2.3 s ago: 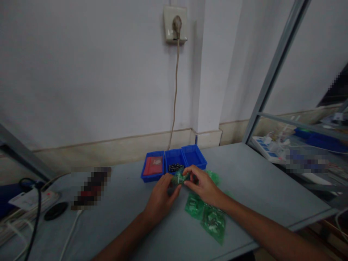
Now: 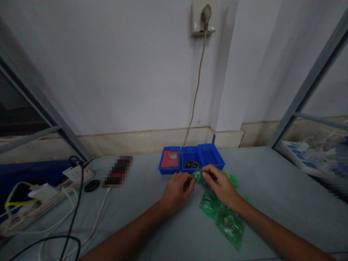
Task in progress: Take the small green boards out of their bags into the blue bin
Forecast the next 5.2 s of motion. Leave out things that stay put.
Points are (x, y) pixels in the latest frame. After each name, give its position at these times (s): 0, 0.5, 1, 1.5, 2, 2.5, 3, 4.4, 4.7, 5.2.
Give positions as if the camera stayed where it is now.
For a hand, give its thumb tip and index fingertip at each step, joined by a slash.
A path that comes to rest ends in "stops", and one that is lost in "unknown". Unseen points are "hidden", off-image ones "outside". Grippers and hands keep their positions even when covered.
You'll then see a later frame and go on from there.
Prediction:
small green bag of parts: (198, 177) (198, 176) (198, 175) (198, 174) (195, 178) (196, 178) (197, 178) (194, 179) (197, 178) (213, 162)
left hand: (193, 181)/(191, 185) (193, 183)/(195, 167) (193, 178)/(194, 178) (190, 178)/(194, 167) (190, 175)/(188, 186) (191, 176)/(188, 186) (189, 175)/(190, 170) (189, 174)/(188, 184) (190, 176)/(193, 186) (208, 204)/(211, 196)
right hand: (203, 173)/(201, 175) (204, 172)/(204, 172) (205, 172)/(201, 177) (204, 171)/(203, 171) (202, 175)/(200, 173) (202, 180)/(198, 175) (201, 175)/(202, 177) (205, 180)/(196, 175) (202, 179)/(198, 180) (215, 160)/(217, 155)

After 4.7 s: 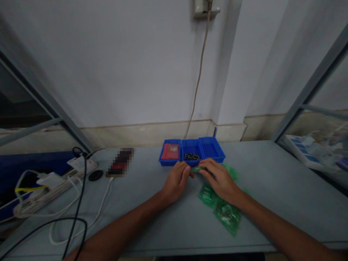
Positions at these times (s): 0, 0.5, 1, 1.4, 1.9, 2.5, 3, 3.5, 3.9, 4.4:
small green bag of parts: (196, 170) (213, 154) (210, 152) stops
small green bag of parts: (208, 195) (209, 196) (202, 195) (197, 187) (193, 178) (197, 167) (197, 170) (197, 169) (198, 170) (199, 172)
left hand: (190, 168)/(192, 178) (207, 194)/(211, 187) (212, 217)/(209, 194) (202, 183)/(200, 184) (189, 166)/(192, 164) (191, 169)/(193, 169) (195, 171)/(192, 174) (195, 171)/(191, 173) (194, 171)/(193, 170) (194, 172)/(194, 172)
right hand: (201, 171)/(198, 171) (215, 152)/(217, 148) (218, 150)/(222, 145) (207, 161)/(204, 160) (198, 179)/(197, 177) (207, 164)/(201, 165) (202, 169)/(200, 165) (201, 169)/(201, 169) (202, 168)/(203, 169) (201, 168)/(206, 175)

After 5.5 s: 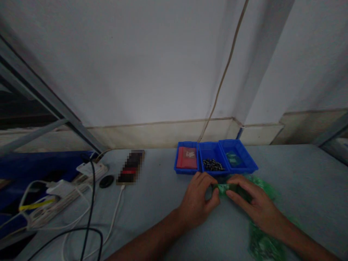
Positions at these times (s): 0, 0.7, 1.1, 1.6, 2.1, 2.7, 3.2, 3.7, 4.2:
small green bag of parts: (222, 189) (223, 189) (222, 193) (223, 187) (224, 189) (219, 184) (221, 191) (231, 186) (223, 184)
left hand: (218, 190)/(218, 190) (223, 191)/(221, 195) (223, 194)/(217, 202) (217, 190)/(223, 179) (220, 191)/(221, 188) (216, 186)/(217, 187) (219, 190)/(219, 192) (217, 188)/(224, 177) (217, 182)/(214, 193)
right hand: (228, 192)/(226, 187) (228, 189)/(225, 187) (226, 191)/(226, 193) (230, 185)/(228, 185) (232, 182)/(225, 184) (232, 186)/(226, 185) (231, 192)/(229, 192) (236, 180)/(236, 180) (237, 182)/(231, 174)

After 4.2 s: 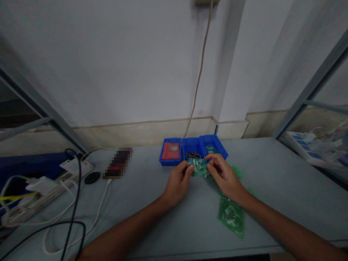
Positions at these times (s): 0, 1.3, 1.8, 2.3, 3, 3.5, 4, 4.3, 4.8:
small green bag of parts: (198, 167) (206, 169) (199, 167) (203, 170) (200, 168) (202, 167) (194, 164) (196, 168) (204, 168)
left hand: (193, 165)/(191, 175) (196, 168)/(200, 168) (193, 167)/(196, 169) (195, 173)/(200, 166) (193, 168)/(192, 177) (191, 167)/(195, 163) (190, 165)/(190, 174) (192, 167)/(191, 176) (193, 170)/(201, 163)
right hand: (208, 164)/(205, 159) (209, 159)/(212, 173) (206, 167)/(204, 163) (205, 165)/(206, 166) (206, 174)/(201, 163) (206, 165)/(211, 174) (204, 169)/(204, 170) (202, 177)/(199, 170) (206, 165)/(207, 172)

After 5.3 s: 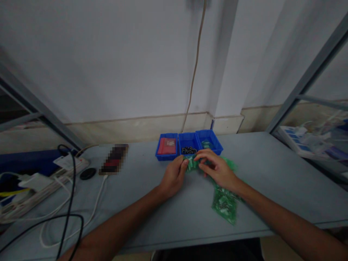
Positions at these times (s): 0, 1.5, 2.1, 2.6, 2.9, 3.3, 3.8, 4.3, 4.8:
small green bag of parts: (191, 163) (209, 146) stops
small green bag of parts: hidden (193, 172) (193, 166) (194, 160) (197, 160) stops
left hand: (188, 160)/(187, 169) (198, 177)/(197, 169) (190, 162)/(191, 157) (192, 161)/(191, 165) (195, 164)/(192, 174) stops
right hand: (198, 165)/(195, 161) (209, 148)/(206, 154) (196, 167)/(200, 170) (199, 162)/(201, 167) (200, 161)/(205, 168) (199, 162)/(207, 170) (199, 162)/(205, 168) (199, 163)/(204, 168) (199, 163)/(202, 168)

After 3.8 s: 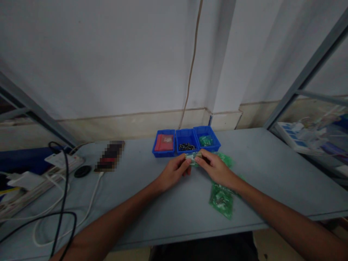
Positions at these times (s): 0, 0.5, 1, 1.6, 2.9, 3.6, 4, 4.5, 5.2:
small green bag of parts: (193, 159) (193, 159) (194, 159) (194, 160) (189, 168) (192, 156) (190, 158) (190, 158) (190, 161)
left hand: (192, 160)/(190, 170) (192, 160)/(190, 169) (193, 160)/(190, 170) (193, 165)/(189, 171) (187, 155)/(182, 170) (191, 160)/(190, 160) (187, 158)/(188, 158) (188, 158)/(187, 160) (189, 160)/(188, 163)
right hand: (195, 158)/(202, 165) (196, 159)/(201, 165) (196, 160)/(199, 164) (196, 164)/(202, 167) (196, 169)/(192, 162) (196, 159)/(196, 156) (194, 163)/(194, 158) (195, 165)/(191, 145) (196, 162)/(190, 160)

